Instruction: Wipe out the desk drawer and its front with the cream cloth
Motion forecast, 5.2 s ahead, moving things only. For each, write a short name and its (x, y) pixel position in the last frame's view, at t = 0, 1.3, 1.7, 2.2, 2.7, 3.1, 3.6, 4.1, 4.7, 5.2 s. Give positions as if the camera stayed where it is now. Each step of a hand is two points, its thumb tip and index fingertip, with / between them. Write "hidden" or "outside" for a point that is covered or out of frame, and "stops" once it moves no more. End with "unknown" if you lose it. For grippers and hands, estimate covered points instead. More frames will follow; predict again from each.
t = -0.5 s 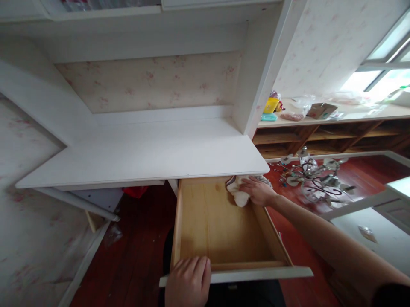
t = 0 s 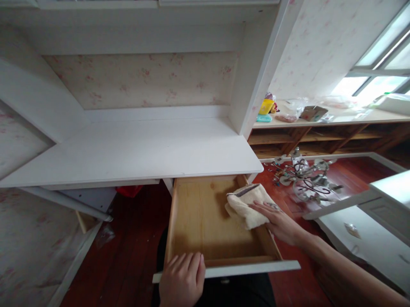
cream patterned cloth: (251, 206) (201, 241) (253, 216) (246, 194) (300, 208) (261, 217) (231, 188) (231, 186) (195, 182) (189, 193)
white-fronted wooden drawer: (219, 227) hidden (214, 205) (211, 194) (212, 187) (209, 183) stops
right hand: (269, 221)/(250, 206) (204, 259)/(191, 246) (263, 232)/(245, 218) (253, 206)/(238, 194) (308, 205)/(309, 203) (264, 213)/(261, 209) (231, 186)/(230, 184) (226, 185)/(228, 178) (195, 179)/(194, 175) (190, 188)/(190, 186)

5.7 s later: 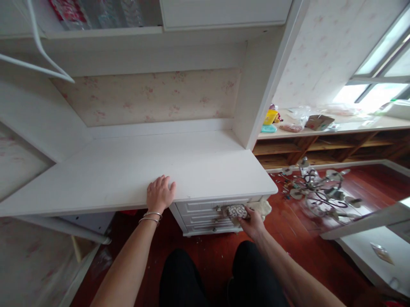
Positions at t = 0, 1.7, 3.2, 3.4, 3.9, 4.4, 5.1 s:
cream patterned cloth: (246, 211) hidden (225, 220) (240, 214) (244, 209) (201, 169) (190, 173)

